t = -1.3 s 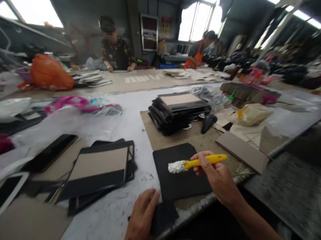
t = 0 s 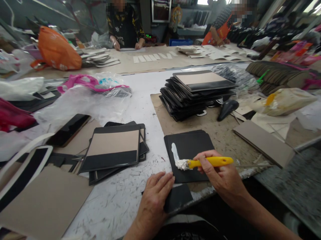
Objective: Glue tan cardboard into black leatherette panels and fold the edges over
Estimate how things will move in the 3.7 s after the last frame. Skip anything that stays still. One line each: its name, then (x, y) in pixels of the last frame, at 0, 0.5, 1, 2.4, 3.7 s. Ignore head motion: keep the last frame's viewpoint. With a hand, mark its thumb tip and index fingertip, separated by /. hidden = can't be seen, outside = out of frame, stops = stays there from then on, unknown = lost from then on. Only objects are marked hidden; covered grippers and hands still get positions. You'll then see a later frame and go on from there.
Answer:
yellow-handled glue brush: (203, 162) (212, 170) (250, 171) (263, 170) (210, 171)
black leatherette strip: (173, 198) (176, 205) stops
left hand: (168, 195)/(175, 179) (169, 198)/(179, 185) (168, 197)/(179, 185) stops
right hand: (200, 157)/(196, 159) (213, 162)/(208, 167) (252, 164)/(244, 168) (264, 160)/(256, 168) (207, 164)/(202, 169)

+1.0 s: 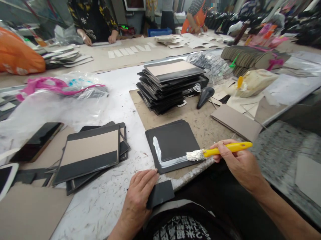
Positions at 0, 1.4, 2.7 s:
yellow-handled glue brush: (218, 151) (228, 147) (182, 157)
right hand: (218, 144)/(214, 149) (228, 138)/(224, 146) (178, 151)/(176, 157)

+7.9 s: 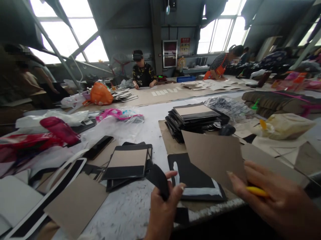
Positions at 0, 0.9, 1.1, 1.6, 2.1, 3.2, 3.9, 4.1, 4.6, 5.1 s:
yellow-handled glue brush: (261, 193) (228, 172) (227, 162) (221, 179) (223, 182) (224, 185) (223, 184) (222, 185) stops
black leatherette strip: (160, 183) (149, 169) (156, 164) (167, 172) (168, 174) stops
tan cardboard sheet: (215, 159) (187, 174) (191, 163) (193, 175) (194, 177) stops
left hand: (183, 183)/(176, 175) (166, 167)/(159, 174) (172, 167)/(163, 172) (176, 177)/(171, 183) (176, 177)/(171, 183) (177, 179)/(172, 183) stops
right hand: (231, 179)/(234, 190) (212, 168)/(222, 180) (211, 161)/(223, 173) (212, 176)/(217, 185) (213, 178)/(219, 188) (214, 182)/(220, 190) (213, 182)/(220, 190) (213, 182)/(219, 189) stops

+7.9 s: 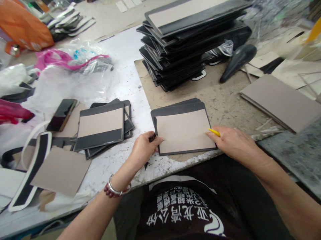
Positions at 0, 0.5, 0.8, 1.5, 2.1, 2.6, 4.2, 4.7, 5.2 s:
yellow-handled glue brush: (217, 133) (217, 133) (216, 134) (214, 136) (218, 135) (217, 133) (250, 154) (185, 144) (189, 148)
black leatherette strip: (152, 137) (153, 137) (153, 137) (152, 136) (153, 137) (155, 139) (163, 132) stops
left hand: (162, 138)/(157, 143) (162, 138)/(158, 142) (162, 138)/(157, 143) (163, 137)/(155, 144) (162, 137)/(157, 144) (161, 139)/(156, 144) (160, 138)/(169, 131) stops
right hand: (208, 133)/(210, 136) (208, 133)/(211, 136) (208, 133)/(212, 138) (211, 132)/(212, 138) (209, 132)/(211, 138) (209, 131)/(212, 138) (216, 146)/(220, 150) (178, 135)/(185, 139) (186, 137)/(188, 144)

